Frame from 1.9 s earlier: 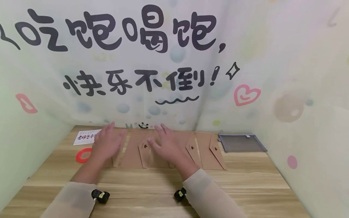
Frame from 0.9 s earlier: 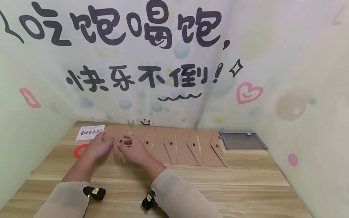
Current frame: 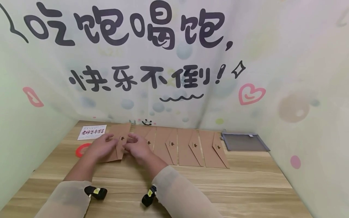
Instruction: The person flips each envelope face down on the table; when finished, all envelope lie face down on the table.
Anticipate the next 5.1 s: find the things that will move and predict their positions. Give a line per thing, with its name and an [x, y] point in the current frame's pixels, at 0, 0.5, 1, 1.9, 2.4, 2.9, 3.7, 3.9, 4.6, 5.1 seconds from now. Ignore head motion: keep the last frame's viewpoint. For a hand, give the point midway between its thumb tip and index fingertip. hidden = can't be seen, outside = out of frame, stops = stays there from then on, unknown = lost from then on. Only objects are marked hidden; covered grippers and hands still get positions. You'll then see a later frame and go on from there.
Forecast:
left hand: [115, 136] [124, 136] [123, 133] [109, 128] [105, 136] [107, 139] [134, 132] [134, 134] [137, 139] [137, 139]
right hand: [125, 140] [122, 139] [118, 136] [115, 143] [118, 145] [118, 146] [152, 136] [154, 138] stops

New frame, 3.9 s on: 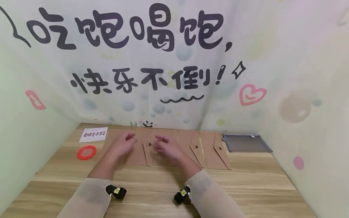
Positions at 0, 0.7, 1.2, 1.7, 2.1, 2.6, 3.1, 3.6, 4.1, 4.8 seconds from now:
left hand: [135, 136] [137, 140] [138, 141] [145, 145] [149, 141] [150, 138] [145, 134] [134, 135] [130, 141] [134, 141]
right hand: [155, 139] [154, 142] [156, 141] [153, 142] [151, 141] [148, 140] [145, 143] [148, 144] [148, 144] [152, 140]

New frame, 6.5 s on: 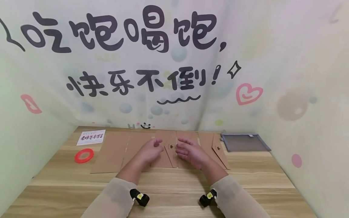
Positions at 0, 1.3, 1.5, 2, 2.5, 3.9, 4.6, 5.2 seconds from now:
left hand: [162, 143] [161, 144] [163, 147] [171, 145] [172, 141] [155, 143] [159, 143] [177, 142]
right hand: [179, 142] [181, 140] [180, 141] [175, 142] [171, 143] [174, 145] [178, 141] [198, 140]

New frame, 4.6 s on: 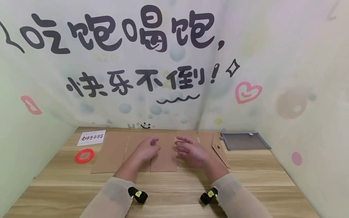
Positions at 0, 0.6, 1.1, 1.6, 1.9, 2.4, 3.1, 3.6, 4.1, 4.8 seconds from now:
left hand: [159, 142] [177, 141] [186, 142] [185, 145] [186, 145] [191, 148] [195, 143] [190, 141] [182, 143] [181, 148]
right hand: [177, 140] [198, 139] [205, 142] [204, 144] [204, 143] [201, 144] [192, 146] [194, 147] [199, 145] [200, 145]

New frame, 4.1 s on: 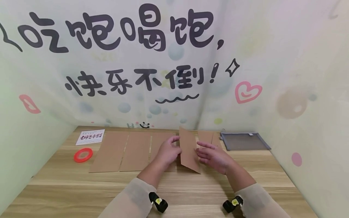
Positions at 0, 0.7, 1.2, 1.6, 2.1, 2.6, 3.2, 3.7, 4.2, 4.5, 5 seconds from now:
brown paper envelope: [212, 148] [212, 148] [212, 148] [212, 148] [212, 148] [212, 148] [217, 151] [215, 148] [215, 150] [214, 150] [218, 153]
left hand: [180, 143] [180, 148] [183, 148] [197, 146] [210, 147] [210, 151] [213, 155] [217, 154] [220, 151] [219, 151] [217, 152]
right hand: [198, 145] [199, 145] [202, 143] [214, 142] [227, 143] [227, 145] [229, 145] [222, 144] [217, 145] [217, 146] [223, 146]

